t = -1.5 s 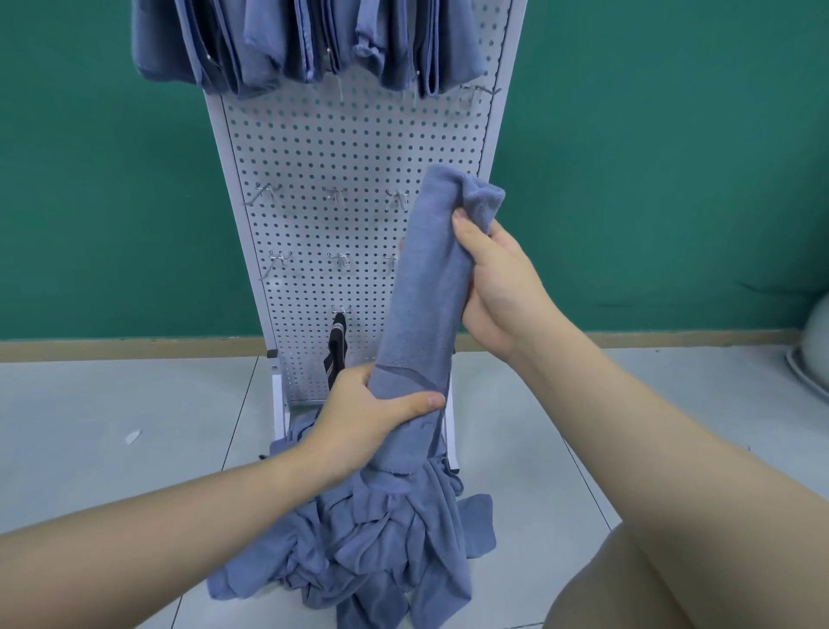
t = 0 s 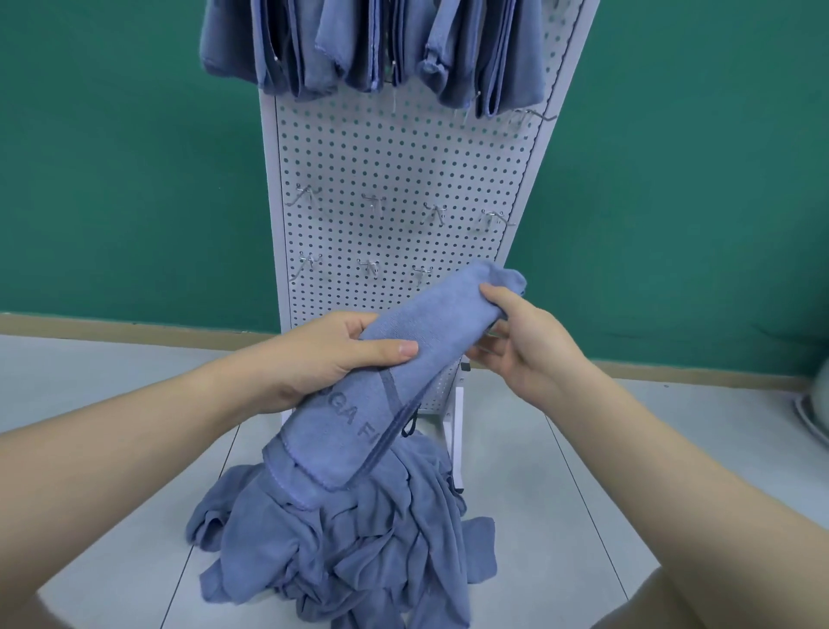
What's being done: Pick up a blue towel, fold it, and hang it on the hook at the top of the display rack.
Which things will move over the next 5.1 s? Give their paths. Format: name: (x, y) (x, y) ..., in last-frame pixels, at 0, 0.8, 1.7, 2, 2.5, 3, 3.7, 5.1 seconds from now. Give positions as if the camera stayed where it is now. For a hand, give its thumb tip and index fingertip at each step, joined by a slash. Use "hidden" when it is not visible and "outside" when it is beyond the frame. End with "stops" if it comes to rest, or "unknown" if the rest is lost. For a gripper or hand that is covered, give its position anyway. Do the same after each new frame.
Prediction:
blue towel with printed lettering: (389, 376) (352, 332) (385, 317) (430, 268) (595, 70) outside outside (593, 8)
left hand: (416, 352)/(419, 359) (364, 317)/(375, 315) (392, 282)/(412, 289) (452, 216)/(429, 238) (586, 47)/(611, 83) outside outside (574, 11)/outside
right hand: (478, 291)/(469, 300) (428, 308)/(432, 255) (432, 303)/(417, 273) (476, 245)/(461, 189) (618, 53)/(599, 44) outside outside outside/(612, 4)

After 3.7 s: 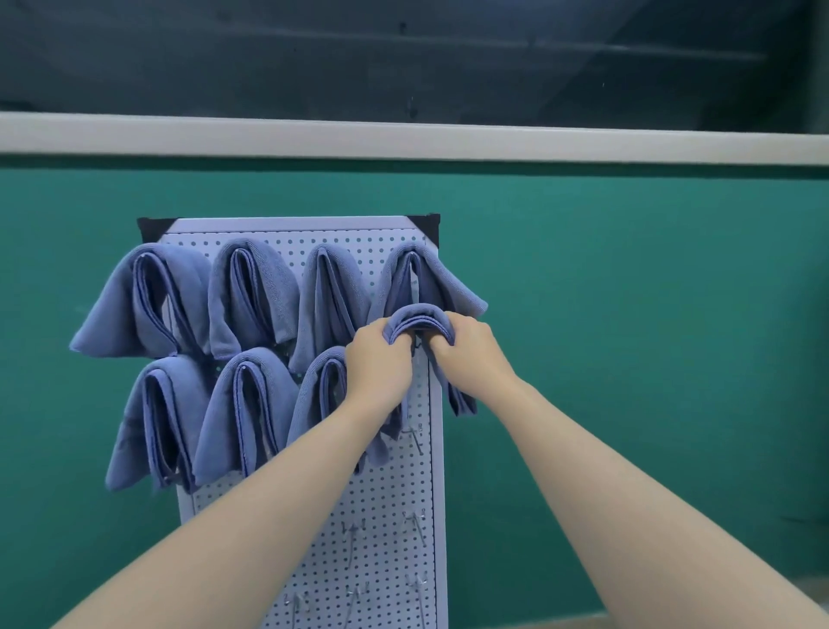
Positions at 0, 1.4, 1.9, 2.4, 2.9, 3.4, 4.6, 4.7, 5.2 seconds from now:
blue towel with printed lettering: (422, 331) (426, 371) (414, 387) (442, 391) stops
left hand: (396, 338)/(397, 351) (406, 383)/(406, 351) (397, 462)/(395, 423) (315, 587)/(315, 531) outside outside outside outside outside
right hand: (439, 334)/(431, 341) (431, 368)/(427, 381) (426, 446)/(423, 463) (381, 571)/(393, 533) outside outside outside outside outside

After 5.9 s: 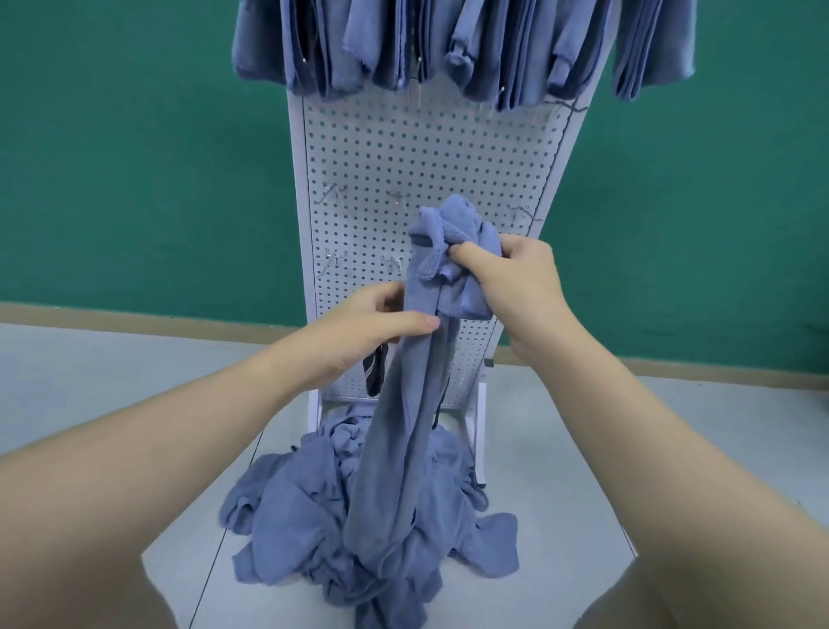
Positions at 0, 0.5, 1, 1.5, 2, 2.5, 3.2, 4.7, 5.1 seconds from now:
blue towel: (417, 363) (432, 356) (409, 362) (410, 378) (431, 359) (447, 356) (438, 389) (417, 383) (417, 386)
left hand: (439, 324)/(440, 305) (425, 292)/(437, 291) (415, 286)/(425, 282) (373, 314)/(371, 313) (358, 311)/(358, 314) (356, 304)/(352, 319) (420, 330)/(440, 333) (413, 295)/(432, 312) (428, 303)/(445, 321)
right hand: (453, 254)/(460, 270) (455, 265)/(451, 293) (425, 330)/(422, 349) (472, 295)/(454, 298) (519, 293)/(500, 290) (544, 296)/(525, 287) (456, 323)/(456, 335) (420, 324)/(425, 367) (416, 321)/(452, 361)

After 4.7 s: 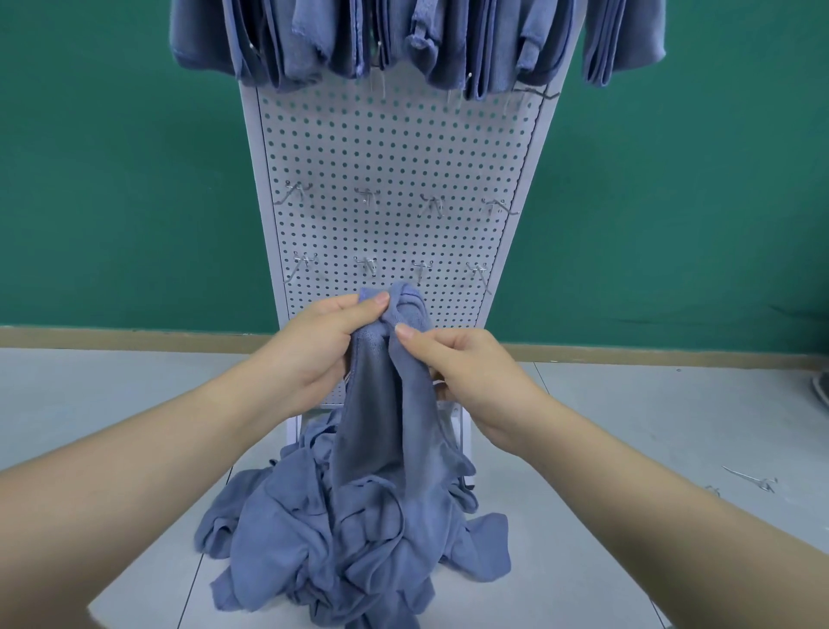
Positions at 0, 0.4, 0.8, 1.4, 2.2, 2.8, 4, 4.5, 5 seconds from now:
blue towel: (391, 396) (390, 399) (398, 439) (396, 420) (400, 396) (381, 411) (388, 432) (395, 358) (387, 375)
left hand: (385, 298)/(407, 316) (402, 306)/(421, 325) (396, 309)/(378, 348) (402, 315)/(415, 336) (387, 310)/(404, 320) (351, 327)/(359, 352) (379, 324)/(385, 338) (284, 269)/(292, 285) (287, 298)/(288, 294)
right hand: (394, 330)/(401, 375) (389, 327)/(430, 368) (412, 331)/(424, 355) (433, 358)/(393, 339) (440, 312)/(440, 322) (432, 332)/(437, 337) (434, 320)/(461, 356) (513, 286)/(499, 299) (507, 288)/(499, 306)

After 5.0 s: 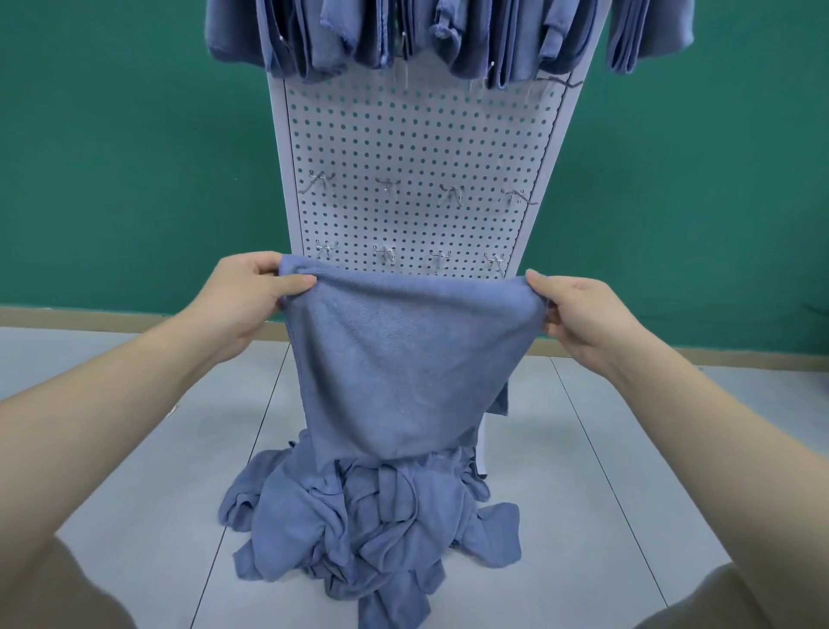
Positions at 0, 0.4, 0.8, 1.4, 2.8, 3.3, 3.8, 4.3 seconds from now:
blue towel: (404, 359) (405, 340) (401, 336) (392, 333) (393, 317) (405, 325) (407, 326) (405, 356)
left hand: (310, 282)/(311, 278) (308, 261)/(312, 274) (306, 256)/(322, 253) (289, 235)/(284, 271) (275, 239)/(281, 236) (281, 243)/(280, 234) (275, 241)/(249, 230) (289, 290)/(282, 297)
right hand: (524, 277)/(516, 294) (514, 276)/(507, 267) (518, 272)/(501, 283) (514, 256)/(498, 274) (514, 264)/(504, 256) (540, 258)/(524, 261) (539, 261)/(535, 260) (519, 307)/(519, 318)

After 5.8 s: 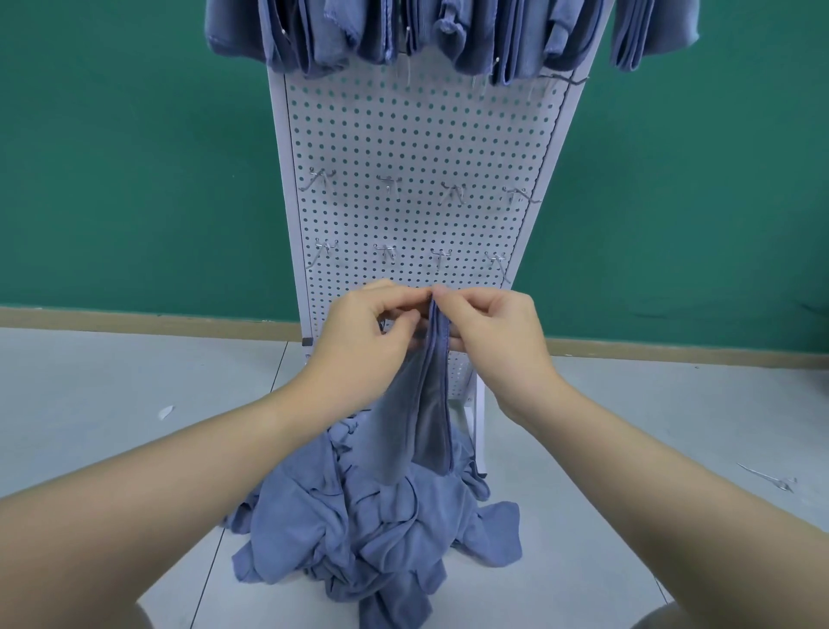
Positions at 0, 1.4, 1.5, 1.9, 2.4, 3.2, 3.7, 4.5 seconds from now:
blue towel: (414, 396) (446, 360) (455, 360) (452, 359) (409, 352) (429, 367) (409, 359) (410, 383)
left hand: (410, 314)/(436, 298) (408, 306)/(420, 294) (410, 321)/(399, 323) (394, 310)/(350, 329) (378, 277)/(394, 272) (418, 309)/(410, 286) (399, 274)/(390, 281) (412, 304)/(408, 309)
right hand: (429, 281)/(422, 312) (519, 243)/(513, 278) (518, 244)/(513, 281) (501, 251)/(503, 287) (467, 245)/(473, 296) (450, 279)/(447, 283) (436, 285)/(436, 300) (444, 302)/(467, 339)

